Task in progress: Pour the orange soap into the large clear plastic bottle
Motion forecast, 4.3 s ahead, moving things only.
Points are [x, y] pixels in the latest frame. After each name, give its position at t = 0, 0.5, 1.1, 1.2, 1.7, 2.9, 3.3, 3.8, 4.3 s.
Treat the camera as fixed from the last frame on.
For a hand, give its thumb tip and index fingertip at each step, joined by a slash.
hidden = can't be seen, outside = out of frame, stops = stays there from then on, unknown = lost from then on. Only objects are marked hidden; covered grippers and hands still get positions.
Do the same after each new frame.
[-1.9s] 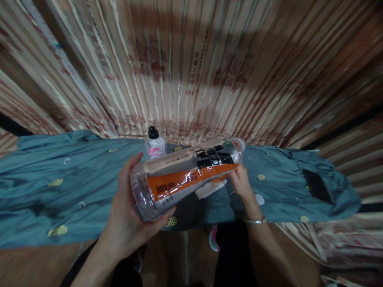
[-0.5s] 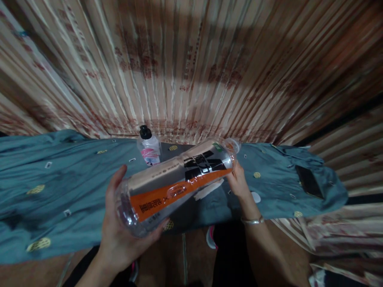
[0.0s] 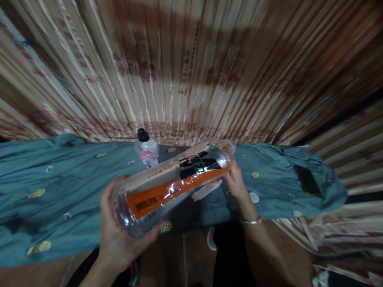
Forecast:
left hand: [160, 211]/[124, 173] [162, 210]/[127, 171] [161, 209]/[118, 166] [161, 208]/[118, 165] [161, 210]/[116, 166] [161, 210]/[113, 165] [161, 211]/[114, 166] [157, 210]/[116, 182] [158, 209]/[117, 180]

